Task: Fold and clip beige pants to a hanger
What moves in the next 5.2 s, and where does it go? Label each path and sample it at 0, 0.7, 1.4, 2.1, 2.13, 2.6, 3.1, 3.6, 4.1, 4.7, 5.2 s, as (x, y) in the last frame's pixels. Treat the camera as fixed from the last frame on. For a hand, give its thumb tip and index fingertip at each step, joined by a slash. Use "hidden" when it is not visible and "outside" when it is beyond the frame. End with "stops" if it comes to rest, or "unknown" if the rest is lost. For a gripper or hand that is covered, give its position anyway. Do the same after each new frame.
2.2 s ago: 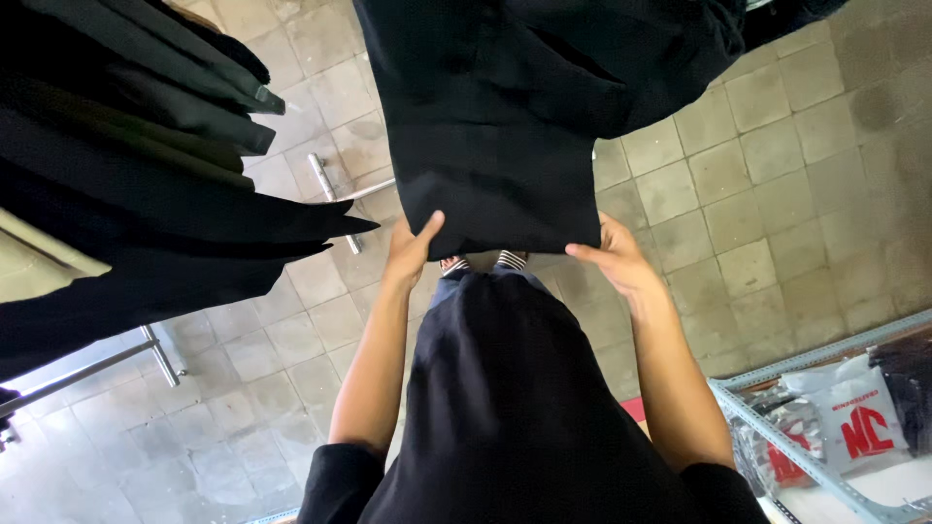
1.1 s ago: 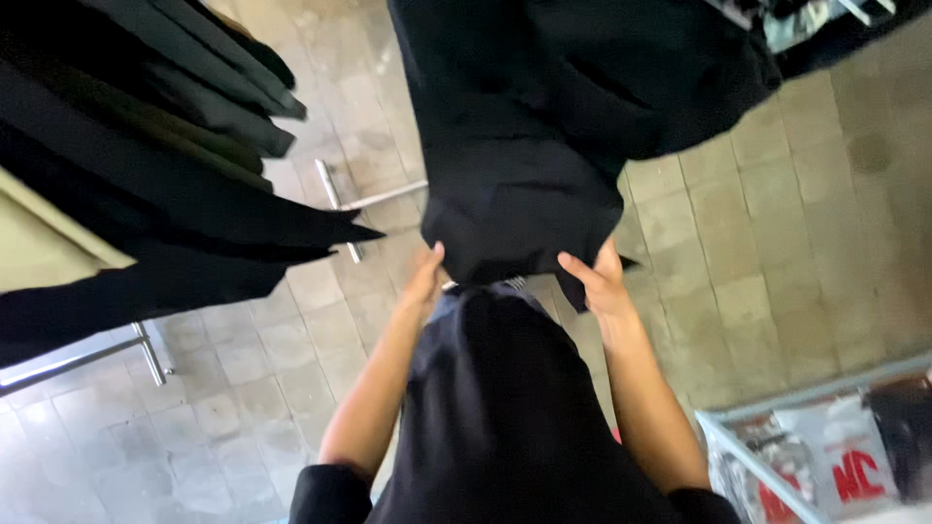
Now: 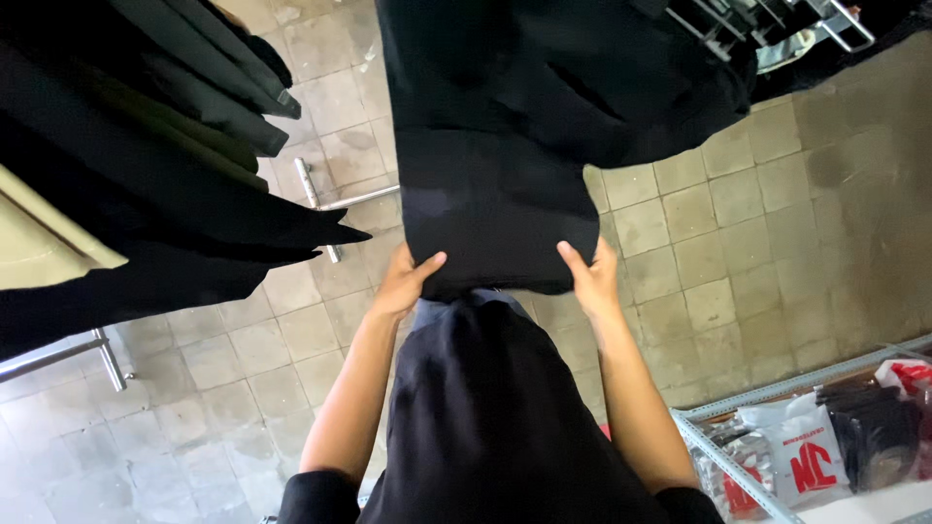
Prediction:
black pants: (502, 138) (500, 141) (511, 136) (511, 140) (509, 139) (496, 146) (491, 149) (498, 148) (488, 151) (498, 146) (484, 151)
left hand: (442, 255)/(439, 228) (455, 291)/(451, 235) (455, 281)/(442, 241) (440, 257)/(442, 242) (436, 255)/(437, 240) (461, 255)/(452, 232) (439, 251)/(422, 220) (462, 276)/(447, 241) (460, 270)/(445, 229) (445, 254)/(437, 232) (461, 276)/(444, 226)
right hand: (561, 244)/(563, 233) (572, 259)/(565, 237) (550, 290)/(581, 233) (553, 266)/(564, 231) (547, 270)/(562, 228) (571, 241)/(566, 221) (520, 287)/(529, 234) (554, 246)/(539, 235) (527, 262)/(532, 231) (533, 264)/(536, 233) (543, 255)/(551, 217)

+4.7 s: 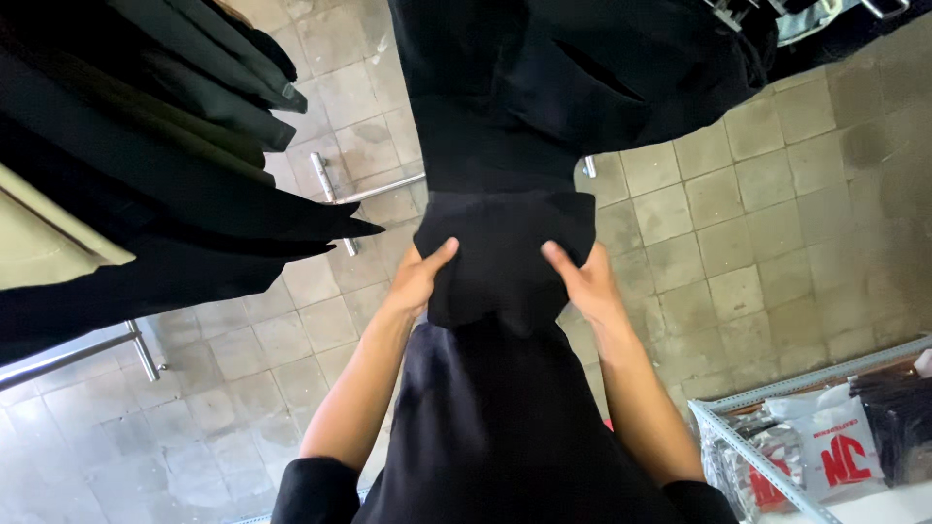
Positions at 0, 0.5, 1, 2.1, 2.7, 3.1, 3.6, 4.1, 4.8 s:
black pants: (507, 134) (492, 139) (483, 140) (493, 134) (485, 136) (494, 135) (489, 136) (498, 135) (498, 136)
left hand: (455, 246)/(448, 223) (471, 267)/(454, 217) (462, 247)/(451, 211) (444, 229)/(443, 210) (429, 228)/(445, 205) (445, 241)/(429, 194) (434, 273)/(447, 209) (453, 241)/(453, 226) (453, 250)/(461, 226)
right hand: (543, 254)/(546, 223) (554, 245)/(562, 206) (576, 229)/(614, 183) (584, 222)/(589, 205) (564, 248)/(564, 212) (551, 282)/(556, 210) (551, 276)/(551, 237) (576, 277)/(558, 246) (588, 237)/(577, 254)

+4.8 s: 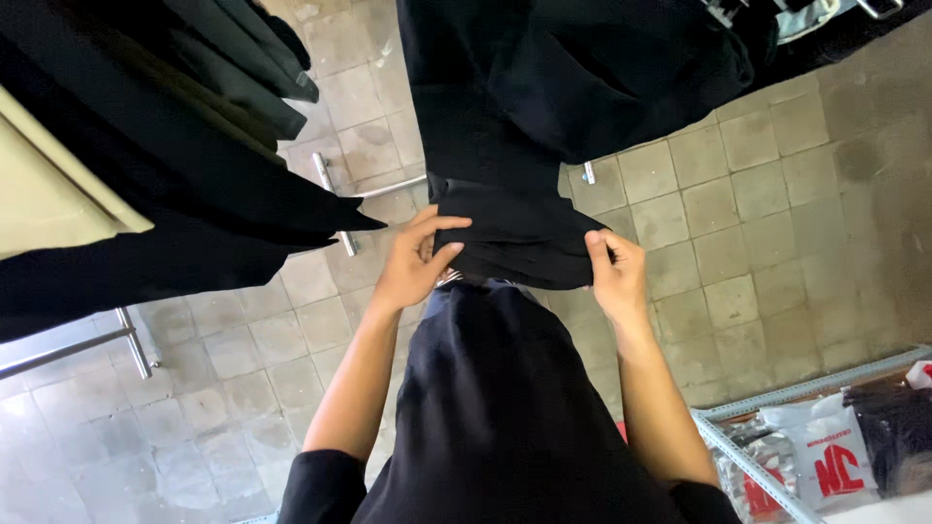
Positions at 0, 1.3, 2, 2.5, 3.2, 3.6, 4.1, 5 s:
black pants: (502, 134) (505, 137) (510, 136) (515, 132) (517, 130) (511, 132) (513, 128) (478, 117)
left hand: (456, 245)/(465, 221) (464, 275)/(463, 233) (473, 277)/(473, 218) (466, 273)/(473, 229) (449, 273)/(451, 240) (453, 271)/(444, 243) (446, 245)/(454, 237) (457, 236)/(431, 170)
right hand: (588, 235)/(578, 251) (571, 261)/(554, 261) (564, 270)/(550, 264) (563, 284)/(549, 277) (591, 272)/(592, 256) (593, 264)/(598, 262) (583, 250)/(590, 257) (556, 211)/(582, 174)

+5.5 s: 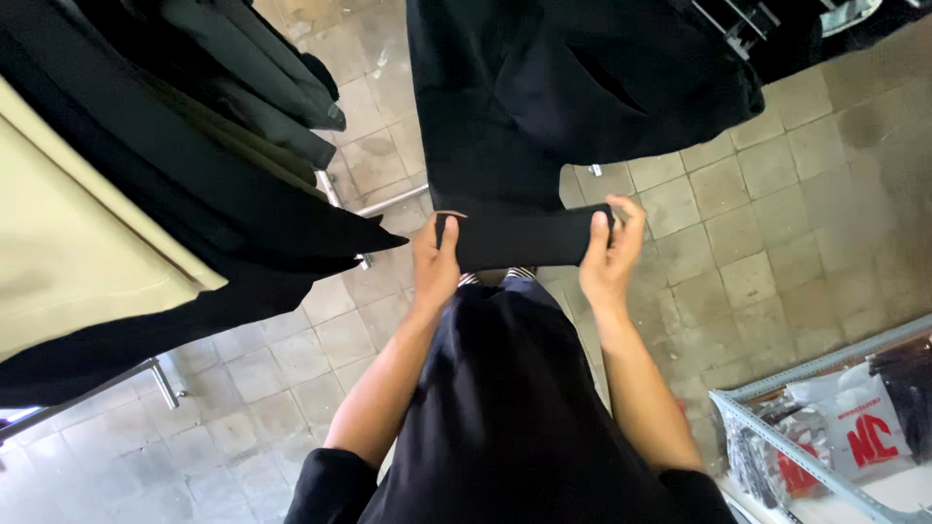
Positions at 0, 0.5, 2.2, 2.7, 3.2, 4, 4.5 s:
black pants: (502, 131) (548, 89) (447, 161) stops
left hand: (449, 214)/(463, 222) (468, 208)/(468, 199) unknown
right hand: (605, 217)/(613, 200) (559, 220)/(563, 211) (474, 311)/(473, 306) (419, 290)/(420, 293) (456, 299)/(457, 300) (252, 265)/(262, 243) (112, 204)/(183, 186)

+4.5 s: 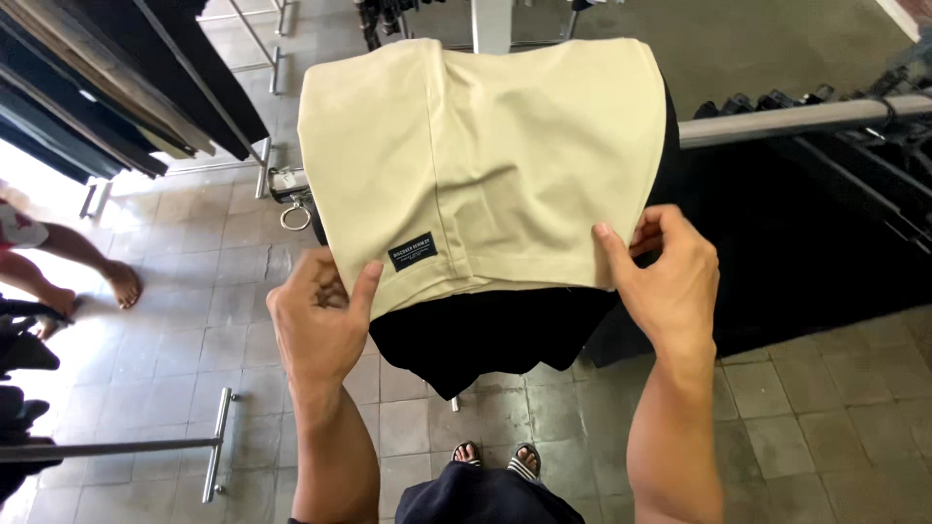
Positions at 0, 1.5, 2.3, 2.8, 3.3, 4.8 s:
beige short pants: (481, 167) (482, 177) (481, 183) (482, 164) (474, 178) (490, 205)
left hand: (373, 263)/(343, 251) (342, 306)/(359, 232) (319, 176)/(385, 136) (399, 255)/(380, 214) (316, 216)/(369, 171) (427, 350)/(405, 299)
right hand: (602, 225)/(633, 228) (598, 219)/(609, 180) (576, 248)/(580, 198) (604, 214)/(601, 168) (555, 268)/(565, 217) (587, 297)/(611, 258)

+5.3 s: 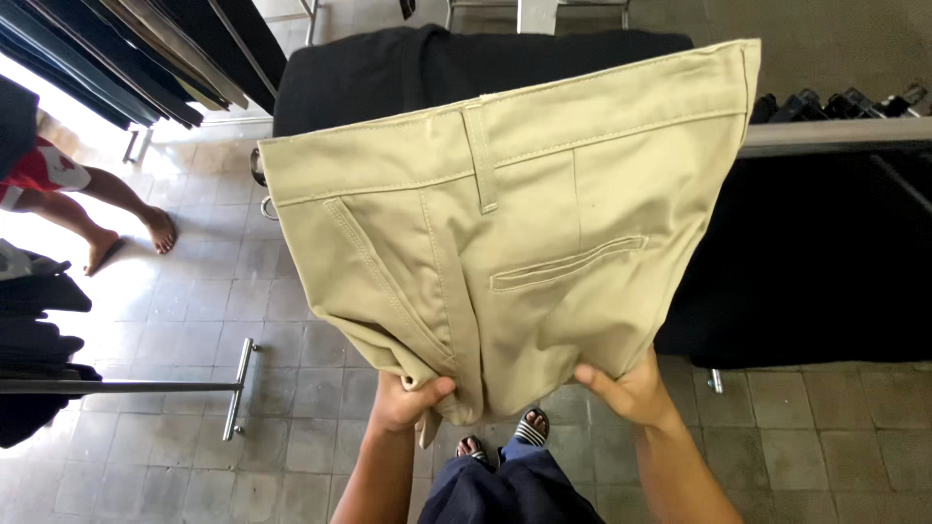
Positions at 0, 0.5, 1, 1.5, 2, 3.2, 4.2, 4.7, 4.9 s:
beige short pants: (502, 240) (513, 314) (517, 400) (530, 430) (569, 443) (583, 473) (550, 434) (535, 425) (542, 432)
left hand: (454, 384)/(437, 328) (446, 443)/(446, 367) (422, 471)/(447, 404) (440, 471)/(473, 413) (502, 474)/(511, 418) (514, 494)/(537, 436) (539, 510)/(531, 443) (532, 475)/(549, 440) (542, 472)/(558, 460)
right hand: (578, 378)/(609, 305) (576, 404)/(602, 355) (613, 449)/(618, 409) (628, 448)/(626, 402) (606, 473)/(625, 413) (599, 522)/(619, 506) outside/(591, 482) outside/(538, 448) outside/(553, 447)

